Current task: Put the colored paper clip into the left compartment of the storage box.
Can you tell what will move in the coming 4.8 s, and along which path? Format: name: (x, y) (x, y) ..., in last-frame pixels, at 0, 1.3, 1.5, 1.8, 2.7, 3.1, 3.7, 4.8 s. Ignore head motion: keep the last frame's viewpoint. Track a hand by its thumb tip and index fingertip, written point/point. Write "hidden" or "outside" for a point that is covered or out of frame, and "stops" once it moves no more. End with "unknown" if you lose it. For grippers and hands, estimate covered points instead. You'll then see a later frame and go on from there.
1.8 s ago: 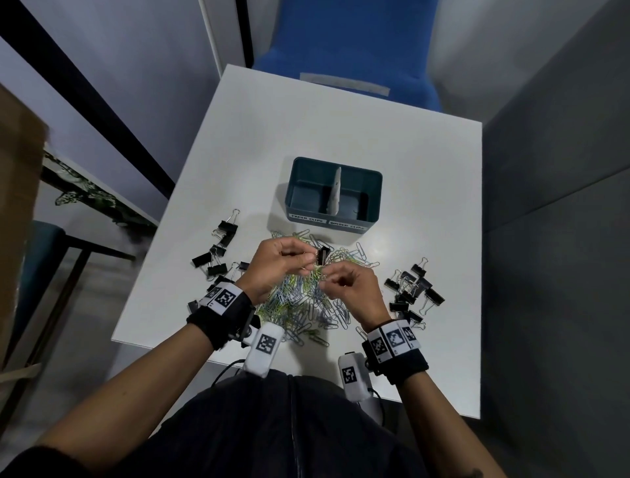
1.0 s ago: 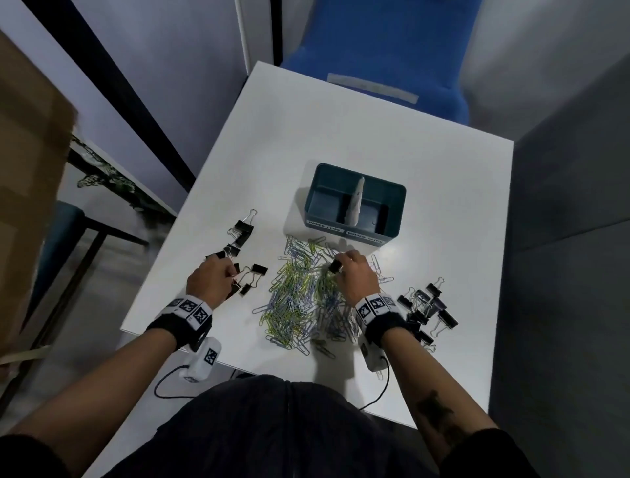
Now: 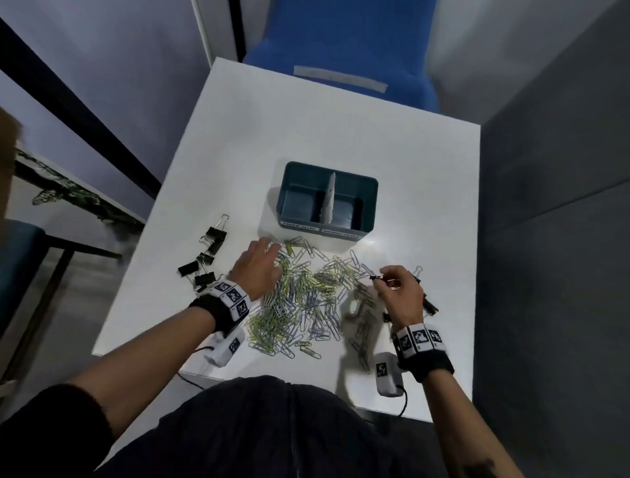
pile of colored paper clips: (303, 298) (312, 304) (309, 309) (304, 317) (309, 306) (304, 309) (312, 307) (317, 296)
left hand: (278, 269)/(277, 249) (308, 296)/(308, 266) (312, 282)/(308, 249) (306, 294)/(313, 264) (288, 324)/(279, 283) (269, 340)/(256, 286) (283, 330)/(291, 282) (296, 291)/(292, 262)
right hand: (376, 281)/(380, 273) (315, 294)/(321, 272) (325, 271)/(339, 252) (310, 278)/(314, 262) (323, 327)/(346, 301) (354, 350)/(365, 319) (338, 337)/(343, 307) (303, 373)/(316, 323)

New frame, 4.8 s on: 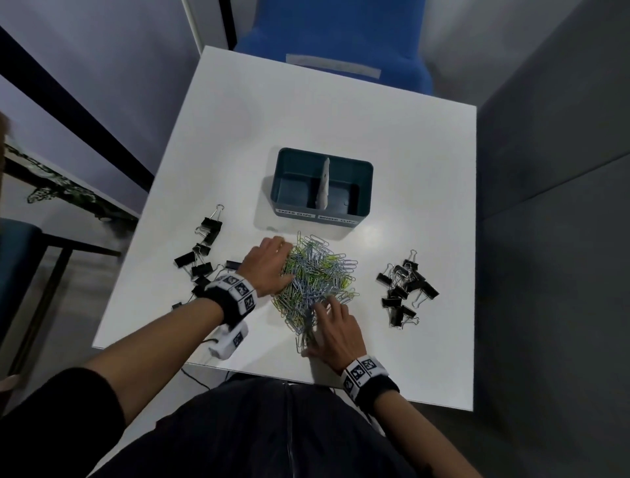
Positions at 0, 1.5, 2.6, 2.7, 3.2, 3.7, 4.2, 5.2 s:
pile of colored paper clips: (314, 283) (305, 293) (307, 291) (307, 291) (307, 291) (307, 291) (308, 292) (307, 296)
bunch of colored paper clips: hidden hidden (297, 257) (296, 241) (300, 189) (292, 189) (292, 189) hidden
bunch of colored paper clips: hidden hidden (347, 287) (348, 286) (345, 223) (308, 177) hidden hidden
left hand: (293, 278)/(289, 250) (291, 311)/(284, 262) (303, 266)/(305, 256) (303, 249)/(306, 241) (297, 184)/(299, 171) (276, 265)/(280, 257) (295, 324)/(287, 265) (292, 266)/(294, 266)
right hand: (303, 360)/(315, 310) (314, 309)/(324, 267) (344, 290)/(339, 285) (345, 289)/(340, 283) (338, 230)/(332, 226) (310, 185)/(303, 166) (332, 309)/(326, 257) (339, 291)/(331, 288)

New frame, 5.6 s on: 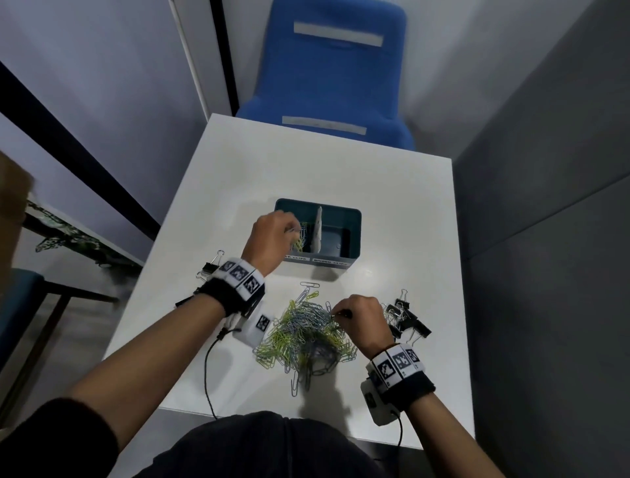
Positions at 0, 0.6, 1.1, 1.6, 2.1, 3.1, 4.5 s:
bunch of colored paper clips: (340, 313) (308, 214) hidden hidden hidden hidden hidden
bunch of colored paper clips: hidden hidden hidden hidden (291, 321) (290, 235) hidden
bunch of colored paper clips: hidden hidden hidden hidden (329, 329) (310, 240) hidden
left hand: (296, 235)/(298, 233) (266, 293)/(277, 296) (282, 341)/(267, 307) (296, 344)/(301, 311) (283, 328)/(289, 321) (282, 237)/(283, 233) (287, 345)/(295, 321)
right hand: (335, 317)/(330, 312) (318, 219)/(311, 217) (333, 324)/(335, 299) (320, 350)/(313, 318) (329, 334)/(325, 331) (316, 240)/(312, 241) (312, 356)/(311, 326)

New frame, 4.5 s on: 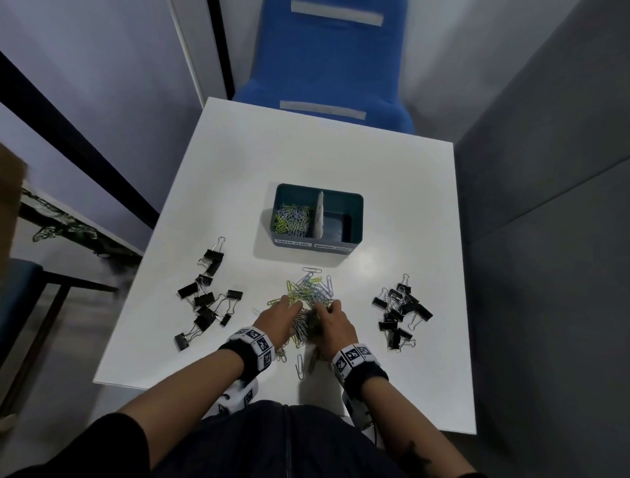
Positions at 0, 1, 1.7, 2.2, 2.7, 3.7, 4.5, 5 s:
pile of colored paper clips: (306, 311) (305, 320) (305, 320) (312, 315) (313, 325) (304, 320) stops
bunch of colored paper clips: hidden (338, 299) (306, 205) hidden hidden hidden hidden hidden
left hand: (290, 330)/(298, 307) (299, 242)/(298, 239) (278, 272)/(285, 270) (314, 304)/(306, 268) (306, 342)/(308, 296) (281, 310)/(288, 310) (300, 213)/(300, 194) (280, 298)/(279, 278)
right hand: (316, 340)/(313, 311) (340, 304)/(332, 301) (302, 216)/(301, 200) (326, 312)/(327, 286) (315, 335)/(325, 294) (331, 318)/(329, 312) (332, 260)/(328, 260) (313, 237)/(315, 224)

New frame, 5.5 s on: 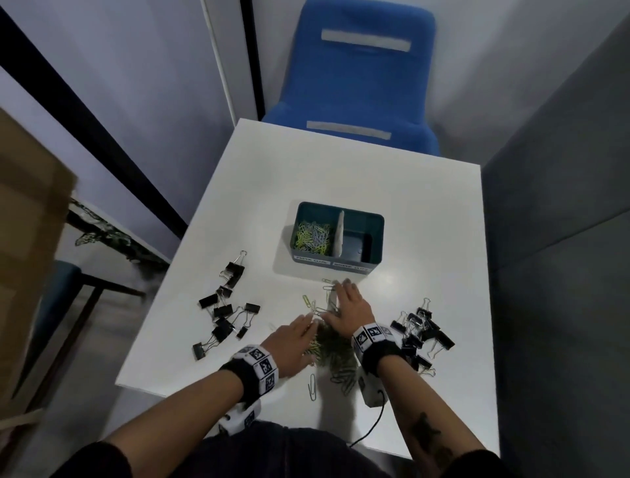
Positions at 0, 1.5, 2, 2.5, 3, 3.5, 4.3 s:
pile of colored paper clips: (325, 345) (319, 345) (320, 338) (320, 342) (320, 342) (320, 342) (309, 345)
bunch of colored paper clips: hidden hidden hidden (303, 315) (321, 234) hidden hidden
bunch of colored paper clips: hidden hidden hidden (349, 333) (356, 316) (329, 224) hidden
left hand: (313, 354)/(315, 318) (278, 372)/(292, 317) (306, 350)/(318, 321) (302, 324)/(304, 319) (319, 238)/(320, 234) (299, 285)/(304, 276) (298, 331)/(299, 303)
right hand: (322, 313)/(338, 280) (353, 378)/(353, 334) (336, 347)/(333, 328) (350, 337)/(351, 336) (358, 319)/(358, 318) (333, 227)/(334, 229) (316, 359)/(315, 316)

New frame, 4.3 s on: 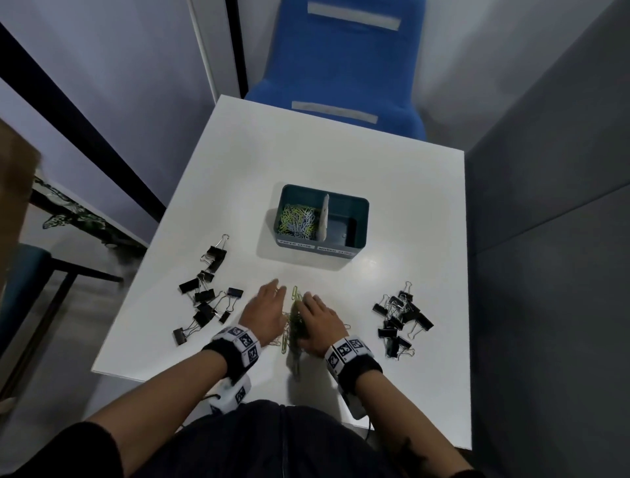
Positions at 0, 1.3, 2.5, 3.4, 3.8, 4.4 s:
pile of colored paper clips: (293, 328) (310, 320) stops
bunch of colored paper clips: hidden (328, 320) (313, 204) hidden hidden hidden
left hand: (283, 315)/(284, 287) (279, 320)/(286, 317) (278, 279)/(285, 279) (276, 335)/(284, 332) (288, 360)/(294, 296) (289, 321)/(295, 313)
right hand: (300, 342)/(299, 300) (339, 324)/(331, 317) (320, 209)/(316, 207) (318, 345)/(316, 324) (300, 382)/(320, 315) (321, 329)/(320, 318)

